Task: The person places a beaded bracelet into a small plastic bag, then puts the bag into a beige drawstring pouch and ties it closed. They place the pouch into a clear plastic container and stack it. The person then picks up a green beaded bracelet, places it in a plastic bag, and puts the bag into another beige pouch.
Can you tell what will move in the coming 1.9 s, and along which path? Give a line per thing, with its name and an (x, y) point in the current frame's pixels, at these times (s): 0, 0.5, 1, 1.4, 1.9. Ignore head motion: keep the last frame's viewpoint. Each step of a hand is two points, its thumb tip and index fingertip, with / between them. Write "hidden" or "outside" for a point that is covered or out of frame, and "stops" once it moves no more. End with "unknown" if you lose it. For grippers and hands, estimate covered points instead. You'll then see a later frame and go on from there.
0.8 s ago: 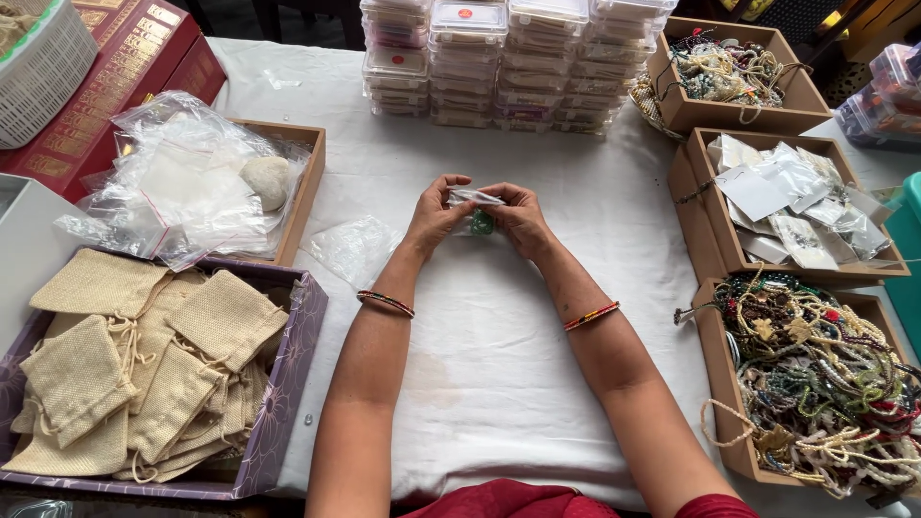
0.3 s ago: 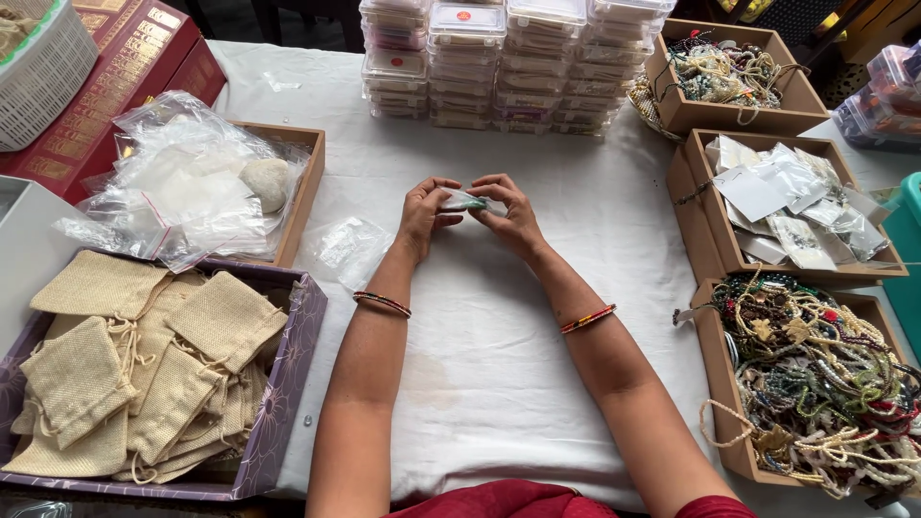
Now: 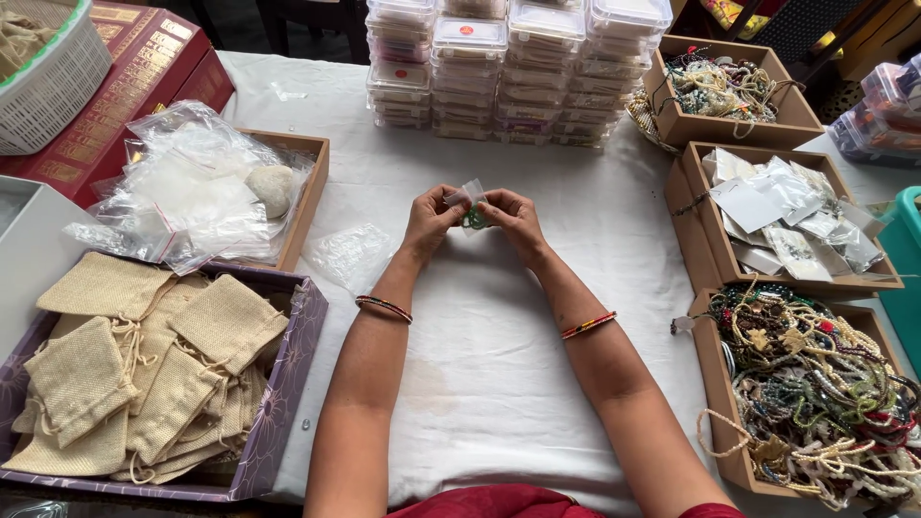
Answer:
small plastic bag with green beaded bracelet: (471, 207) (485, 205) (506, 208) (507, 208) (503, 198)
beige drawstring pouch: (227, 321) (227, 321) (243, 292) (240, 253) (445, 206)
left hand: (467, 203)/(467, 199) (432, 196)/(422, 187) (264, 335)/(236, 305) (224, 255)/(207, 253) (454, 221)/(446, 217)
right hand: (481, 205)/(477, 201) (493, 199)/(491, 199) (511, 199)/(520, 195) (514, 202)/(514, 186) (516, 197)/(522, 168)

